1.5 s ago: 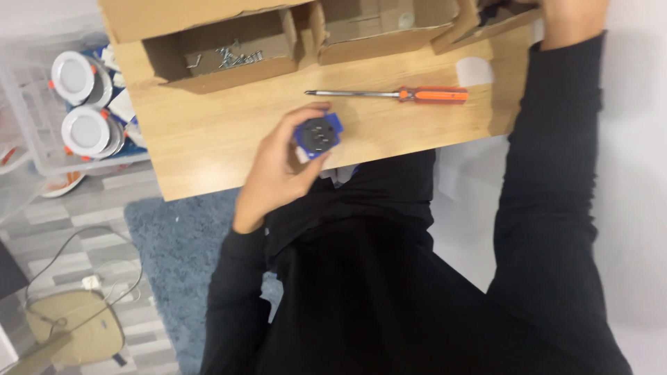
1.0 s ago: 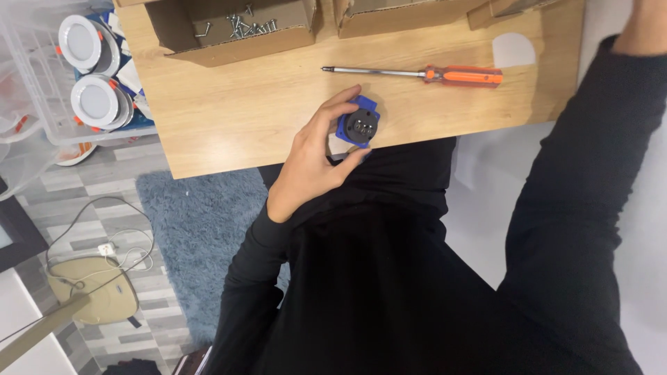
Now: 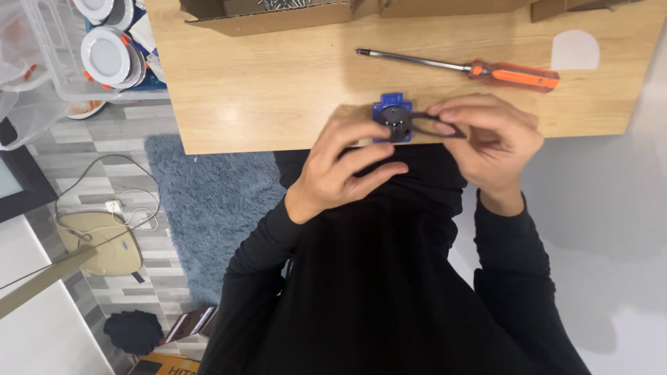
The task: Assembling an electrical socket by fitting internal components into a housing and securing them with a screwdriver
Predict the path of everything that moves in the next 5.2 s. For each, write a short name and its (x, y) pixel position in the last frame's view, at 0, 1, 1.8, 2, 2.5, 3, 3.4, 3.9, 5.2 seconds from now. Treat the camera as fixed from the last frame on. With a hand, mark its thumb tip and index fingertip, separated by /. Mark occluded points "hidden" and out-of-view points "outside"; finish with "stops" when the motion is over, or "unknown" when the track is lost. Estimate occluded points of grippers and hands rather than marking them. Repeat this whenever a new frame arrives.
black rubber gasket: (434, 125) (393, 114) (393, 116) (394, 114) (396, 114) (397, 117) stops
left hand: (407, 169)/(387, 139) (377, 135)/(382, 132) (381, 133)/(386, 134) (383, 131)/(388, 131) (381, 132)/(385, 132) (376, 137)/(381, 141) (400, 150)/(387, 124) (403, 142)/(389, 110) (406, 133)/(386, 113)
right hand: (432, 120)/(443, 114) (413, 129)/(416, 131) (408, 127)/(410, 126) (406, 125)/(408, 121) (406, 128)/(407, 125) (417, 126)/(410, 136) (415, 134)/(411, 138) stops

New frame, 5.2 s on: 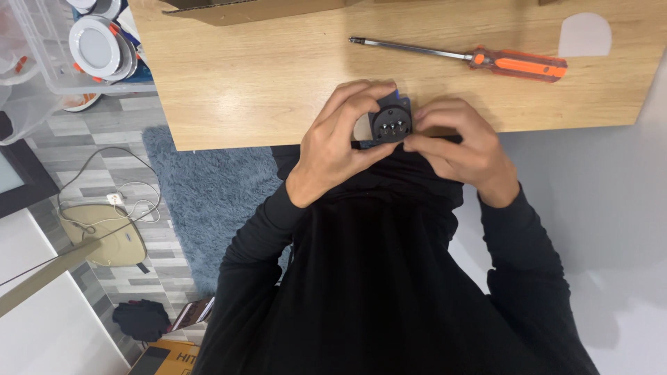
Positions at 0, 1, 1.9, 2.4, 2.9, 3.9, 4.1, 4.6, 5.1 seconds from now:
blue socket with black terminal core: (391, 120) (380, 127) (368, 128) (363, 118) (358, 119) (337, 125) (366, 134) (402, 140) (405, 143)
black rubber gasket: (390, 118) (379, 123) (366, 126) (362, 116) (355, 118) hidden hidden hidden hidden
left hand: (402, 129)/(381, 109) (400, 128)/(370, 107) (393, 135)/(375, 107) (386, 133)/(363, 90) (371, 144)/(351, 89) (358, 153)/(328, 84) (382, 163)/(362, 104) (412, 160)/(411, 117) (414, 180)/(413, 120)
right hand: (409, 132)/(408, 138) (396, 108)/(398, 107) unknown

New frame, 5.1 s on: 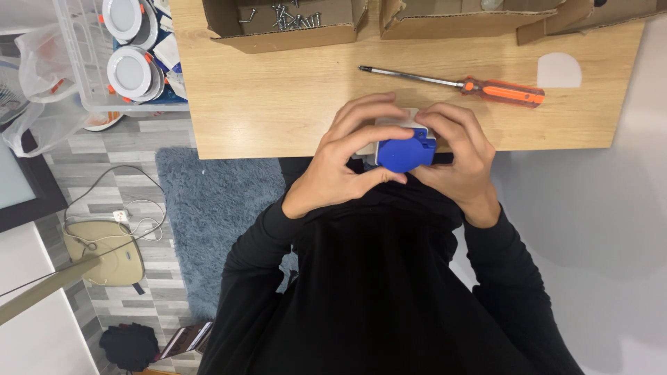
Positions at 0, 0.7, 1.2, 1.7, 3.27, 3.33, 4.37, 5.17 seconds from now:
blue socket with black terminal core: (405, 151) (396, 155) (387, 145) (378, 140) (375, 140) (376, 139) (381, 145) (402, 221)
white socket housing: (404, 127) (394, 127) (390, 118) (381, 113) (378, 113) (379, 111) (383, 117) (404, 196)
small translucent cap: hidden hidden hidden hidden (501, 11) (489, 44) (416, 127) hidden
left hand: (413, 185)/(412, 131) (407, 174)/(395, 102) (395, 160)/(388, 100) (385, 150)/(377, 97) (376, 150)/(369, 90) (378, 151)/(372, 92) (388, 164)/(381, 97) (409, 234)/(426, 213)
right hand: (398, 139)/(420, 116) (411, 166)/(413, 120) (479, 76)/(465, 51) outside (492, 27)/(499, 10) (476, 49)/(484, 31) (412, 130)/(416, 125) (439, 139)/(421, 172)

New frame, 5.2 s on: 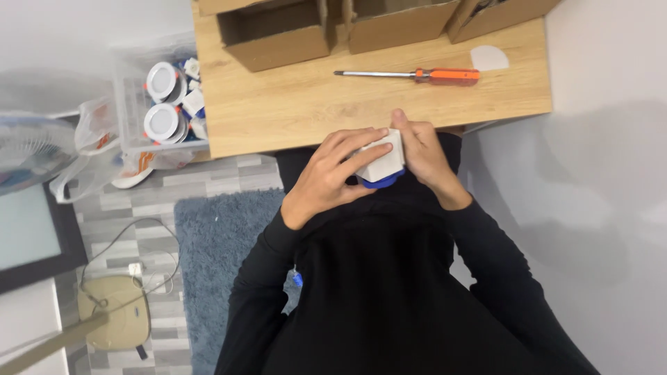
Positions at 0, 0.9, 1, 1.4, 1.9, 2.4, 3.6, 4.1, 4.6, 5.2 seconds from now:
blue socket with black terminal core: (382, 179) (339, 125) (341, 120) (361, 111) (359, 107) (356, 98) (336, 93) (336, 93) (341, 89) (348, 100)
white socket housing: (380, 156) (339, 127) (341, 122) (357, 112) (351, 110) (348, 100) (333, 96) (333, 96) (339, 90) (344, 105)
orange-handled screwdriver: (417, 75) (417, 75) (417, 75) (427, 80) (470, 53) outside (470, 76) (476, 83) (491, 101) (417, 79)
small silver screw: hidden hidden hidden hidden hidden hidden (325, 83) (336, 94) (373, 132) (349, 98)
left hand: (386, 181)/(390, 144) (364, 155)/(340, 101) (365, 148)/(341, 97) (372, 135)/(353, 90) (363, 124)/(344, 83) (353, 107)/(340, 73) (323, 83)/(315, 64) (323, 89)/(326, 77) (356, 116)/(353, 97) (356, 121)/(359, 86)
right hand: (405, 113)/(398, 147) (420, 99)/(433, 88) (425, 92)/(440, 74) (442, 82)/(457, 71) (529, 46)/(514, 27) (353, 6)/outside (538, 65)/(519, 64) (547, 69)/(528, 60) (570, 77)/(539, 61) (447, 72)/(435, 38)

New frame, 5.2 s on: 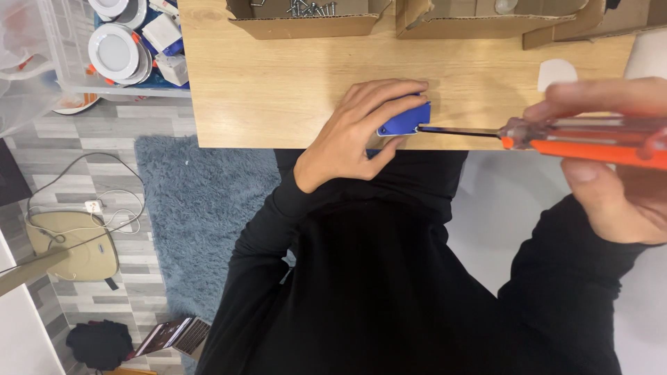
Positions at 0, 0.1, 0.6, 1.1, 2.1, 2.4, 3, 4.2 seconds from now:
orange-handled screwdriver: (521, 134) (516, 134) (517, 129) (514, 132) (511, 131) (512, 131) (500, 136) (502, 143)
small silver screw: (417, 129) (419, 128) (420, 126) (420, 126) (423, 123) (423, 123) (421, 125) (431, 125)
right hand: (584, 157)/(567, 84) (554, 154)/(544, 100) (492, 154)/(577, 118) (554, 158)/(557, 100) (542, 154)/(533, 101) (476, 172)/(556, 141) (517, 175)/(502, 119) (477, 157)/(580, 127)

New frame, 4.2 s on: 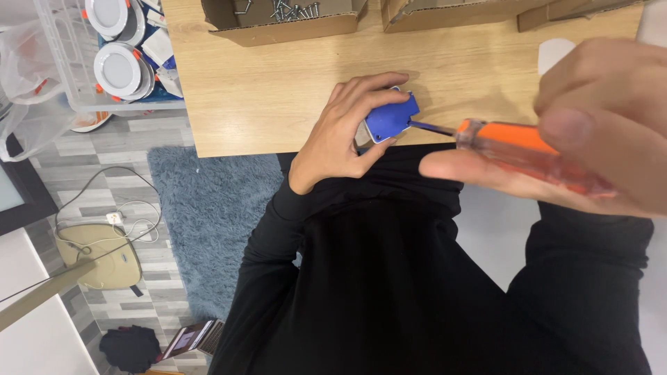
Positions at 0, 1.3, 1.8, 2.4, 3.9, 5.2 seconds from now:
blue socket with black terminal core: (391, 118) (396, 101) (397, 89) (396, 80) (386, 100) (402, 107)
white socket housing: (384, 122) (391, 105) (387, 92) (384, 80) (386, 105) (401, 110)
orange-handled screwdriver: (482, 136) hidden outside outside (542, 106) (598, 115)
small silver screw: hidden hidden hidden hidden (371, 111) (467, 137)
left hand: (401, 135)/(407, 99) (407, 138)/(395, 78) (377, 107)/(385, 67) (370, 94)/(384, 57) (366, 115)/(367, 102) (387, 131)/(417, 100)

